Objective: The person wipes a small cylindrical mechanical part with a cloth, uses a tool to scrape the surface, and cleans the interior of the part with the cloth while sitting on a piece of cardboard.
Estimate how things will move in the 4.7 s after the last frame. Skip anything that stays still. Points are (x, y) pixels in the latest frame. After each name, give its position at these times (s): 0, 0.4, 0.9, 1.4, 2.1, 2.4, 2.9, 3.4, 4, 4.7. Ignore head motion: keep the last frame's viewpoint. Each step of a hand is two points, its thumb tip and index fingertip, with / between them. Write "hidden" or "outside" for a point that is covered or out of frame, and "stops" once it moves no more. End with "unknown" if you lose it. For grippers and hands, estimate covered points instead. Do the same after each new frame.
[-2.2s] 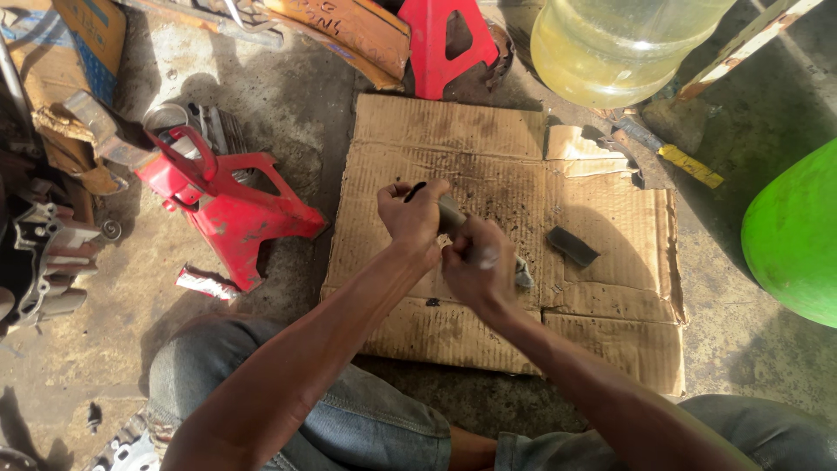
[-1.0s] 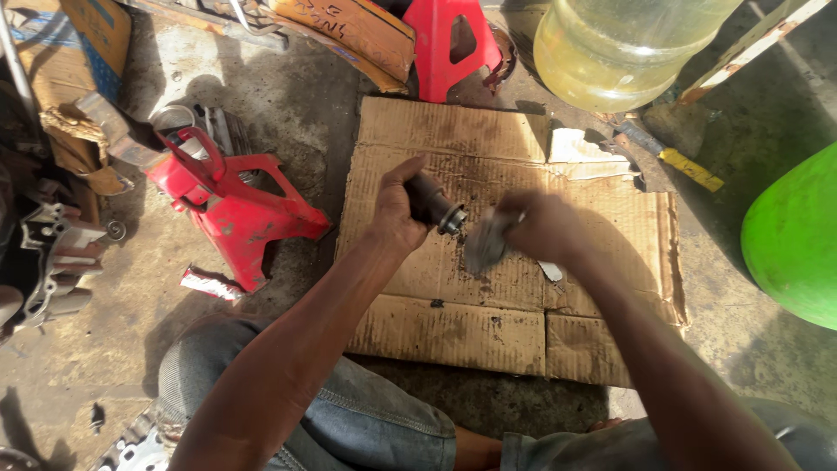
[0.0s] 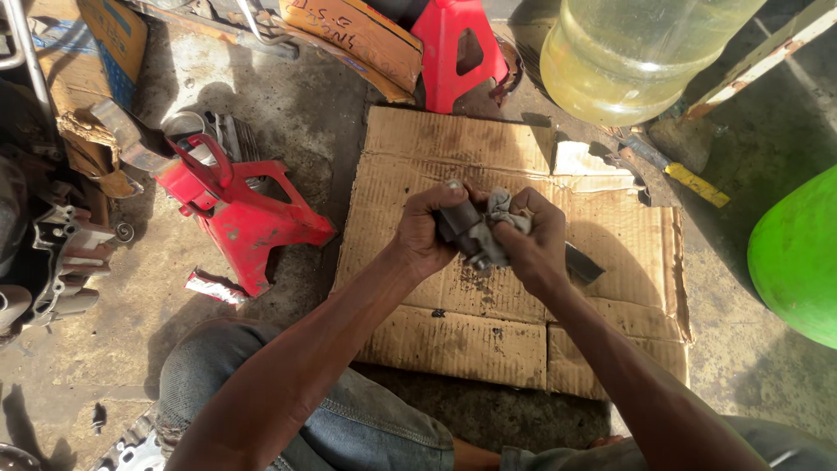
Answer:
dark cylindrical metal part: (463, 228) (459, 228) (481, 253) (476, 222) (480, 229) (477, 232) (443, 228) (438, 226) (459, 240) (448, 212)
grey cloth rag: (497, 225) (480, 212) (492, 204) (568, 189) (508, 241) (511, 283) (514, 284) (505, 318) stops
dark piece of sandpaper: (582, 266) (582, 266) (582, 266) (582, 266) (582, 266) (579, 261) (575, 255) (572, 251) (475, 205) (434, 229)
left hand: (459, 191)/(473, 190) (450, 172)/(478, 185) (475, 186)/(507, 206) (484, 253)/(490, 186) (482, 249)/(487, 164) (482, 244)/(485, 174) (435, 169)/(452, 198) (434, 170)/(441, 195) (452, 185)/(470, 198) (441, 172)/(460, 203)
right hand: (497, 221)/(503, 219) (516, 194)/(486, 179) (489, 185)/(477, 168) (582, 144)/(573, 154) (491, 226)/(500, 206) (487, 239)/(492, 248) (519, 268)/(499, 256) (573, 254)/(571, 242) (476, 225)/(471, 211) (465, 245)/(434, 249)

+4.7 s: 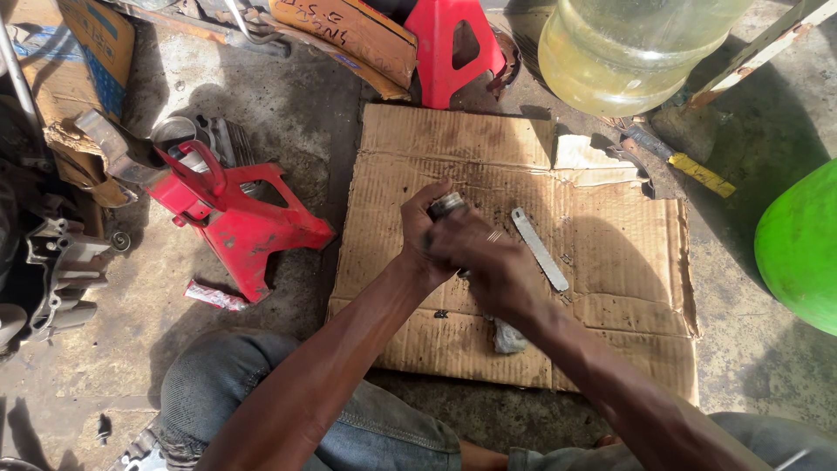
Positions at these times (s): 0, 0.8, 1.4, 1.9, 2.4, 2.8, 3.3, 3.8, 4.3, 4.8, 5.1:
dark cylindrical metal part: (449, 216) (453, 225) (459, 242) (461, 244) (461, 243) (455, 225) (450, 225) (450, 223) (447, 221) (449, 231) (449, 231)
dark piece of sandpaper: (434, 239) (440, 247) (454, 221) (456, 220) (469, 215) (432, 252) (434, 258) (430, 250) (433, 250) (447, 230) (465, 219)
right hand: (467, 249)/(435, 254) (470, 244)/(444, 249) (487, 217)/(463, 216) (494, 222)/(465, 216) (503, 226)/(473, 210) (469, 244)/(442, 257) (472, 249)/(448, 260) (457, 244)/(445, 255) (462, 244)/(447, 256) (462, 242)/(453, 248) (492, 222)/(468, 222)

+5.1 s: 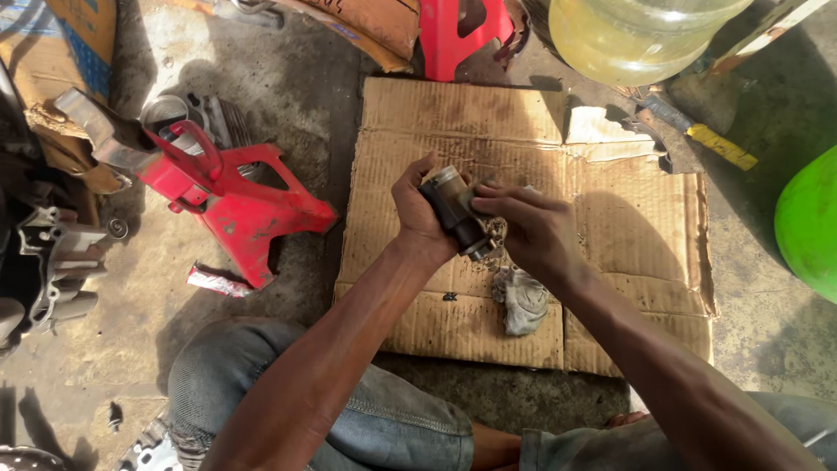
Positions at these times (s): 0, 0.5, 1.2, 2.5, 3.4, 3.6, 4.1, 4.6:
dark cylindrical metal part: (456, 212) (459, 216) (451, 205) (457, 223) (457, 228) (458, 223) (469, 240) (456, 222)
dark piece of sandpaper: (476, 200) (471, 199) (447, 217) (454, 199) (456, 209) (461, 216) (472, 191) (466, 225)
left hand: (431, 157)/(460, 178) (435, 162)/(463, 183) (433, 154)/(465, 182) (437, 154)/(472, 184) (435, 150)/(464, 192) (438, 153)/(466, 193) (451, 161)/(479, 187) (446, 152)/(466, 188)
right hand: (502, 202)/(477, 203) (502, 210)/(473, 206) (488, 232)/(448, 223) (465, 233)/(465, 191) (458, 225)/(462, 207) (468, 225)/(474, 198) (474, 209)/(478, 195) (459, 233)/(463, 224)

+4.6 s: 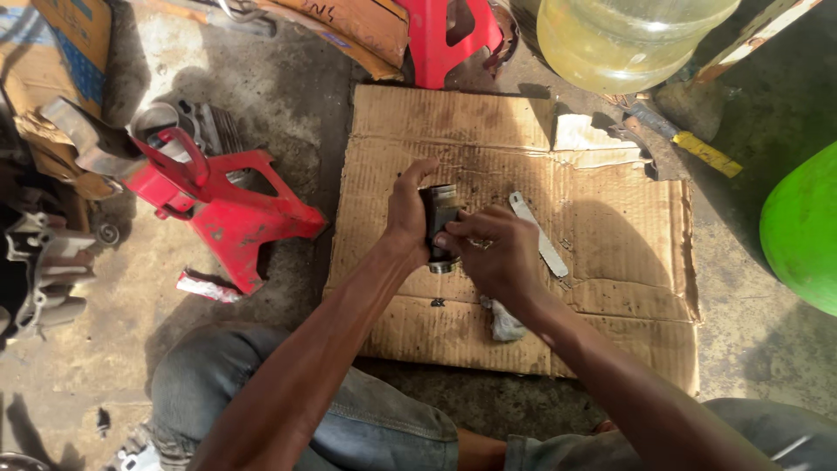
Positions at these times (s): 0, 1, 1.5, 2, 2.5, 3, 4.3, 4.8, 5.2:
dark cylindrical metal part: (442, 228) (458, 209) (431, 201) (445, 205) (440, 211) (444, 215) (442, 237) (450, 234) (445, 230)
dark piece of sandpaper: (451, 230) hidden hidden hidden hidden (450, 206) (456, 188) (462, 175) (437, 211)
left hand: (432, 158)/(452, 194) (441, 173)/(453, 195) (423, 170)/(426, 184) (422, 159)/(439, 177) (418, 158)/(440, 173) (421, 158)/(460, 174) (433, 152)/(472, 183) (436, 152)/(474, 186) (427, 162)/(472, 196)
right hand: (445, 239)/(449, 230) (452, 235)/(484, 186) (405, 254)/(465, 169) (411, 272)/(466, 177) (406, 280)/(458, 177) (422, 266)/(465, 171) (471, 215)/(461, 201) (477, 192)/(472, 176) (447, 235)/(435, 210)

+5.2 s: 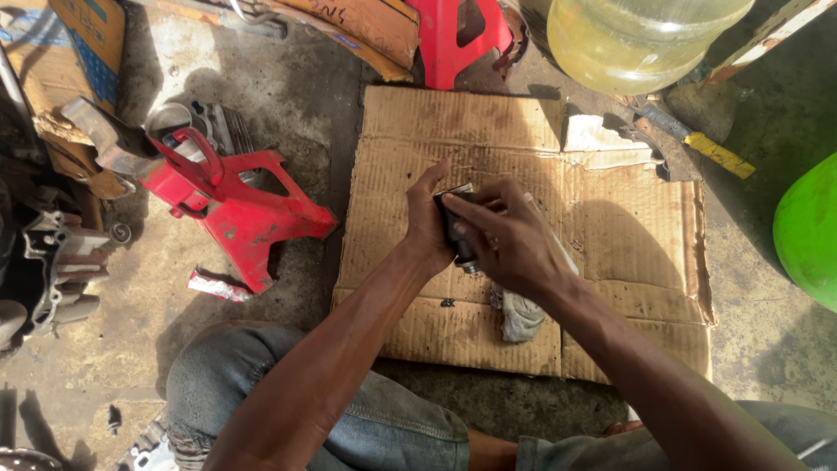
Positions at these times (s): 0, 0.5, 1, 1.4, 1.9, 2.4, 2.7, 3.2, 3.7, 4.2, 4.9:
dark cylindrical metal part: (458, 229) (444, 234) (416, 244) (435, 241) (427, 234) (426, 240) (438, 245) (442, 250) (438, 247) (442, 258) (420, 251)
dark piece of sandpaper: (450, 209) (502, 200) (423, 238) (419, 252) (435, 220) hidden hidden hidden hidden hidden hidden
left hand: (440, 160)/(484, 194) (432, 173)/(441, 202) (414, 200)/(415, 216) (421, 199)/(420, 210) (417, 193)/(418, 204) (417, 202)/(416, 219) (418, 206)/(419, 226) (415, 202)/(416, 231) (416, 203)/(421, 226) (427, 223)/(420, 241) (391, 201)/(406, 241)
right hand: (460, 233)/(448, 209) (504, 201)/(492, 195) (439, 256)/(426, 228) (425, 273)/(417, 244) (449, 240)/(437, 211) (453, 255)/(428, 232) (472, 251)/(450, 223) (472, 258)/(448, 229) (458, 256)/(434, 240) (487, 220)/(474, 208) (452, 259)/(420, 241)

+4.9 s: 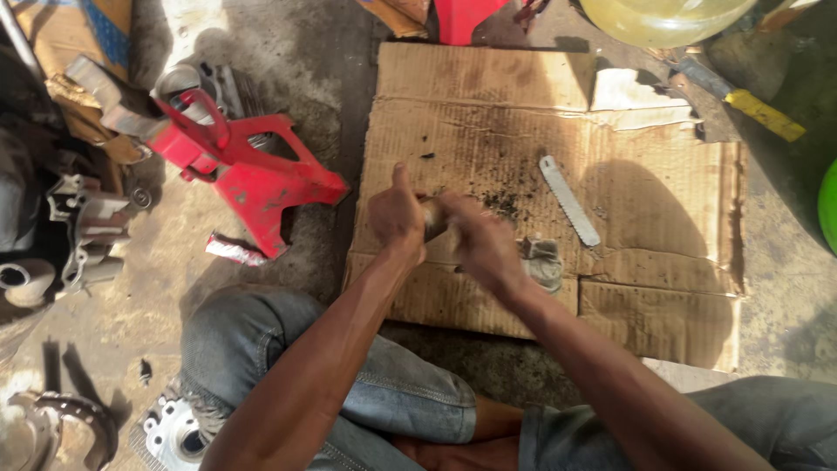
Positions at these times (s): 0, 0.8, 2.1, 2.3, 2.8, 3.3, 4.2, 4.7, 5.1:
dark cylindrical metal part: (433, 217) (444, 209) (447, 208) (446, 209) (447, 209) (450, 203) (451, 197) (449, 203) (450, 209)
dark piece of sandpaper: hidden hidden hidden (461, 191) hidden hidden (430, 208) (466, 187) (463, 194)
left hand: (404, 164)/(419, 206) (391, 163)/(422, 190) (394, 165)/(429, 189) (393, 166)/(428, 192) (393, 158)/(435, 194) (389, 159)/(429, 186) (398, 169)/(430, 188) (427, 155)/(441, 184) (405, 152)/(415, 202)
right hand: (466, 225)/(433, 206) (468, 226)/(445, 210) (462, 222)/(436, 208) (469, 211)/(456, 187) (474, 224)/(459, 206) (470, 220)/(455, 205) (450, 227)/(430, 209) (480, 200)/(470, 182) (484, 209)/(464, 195)

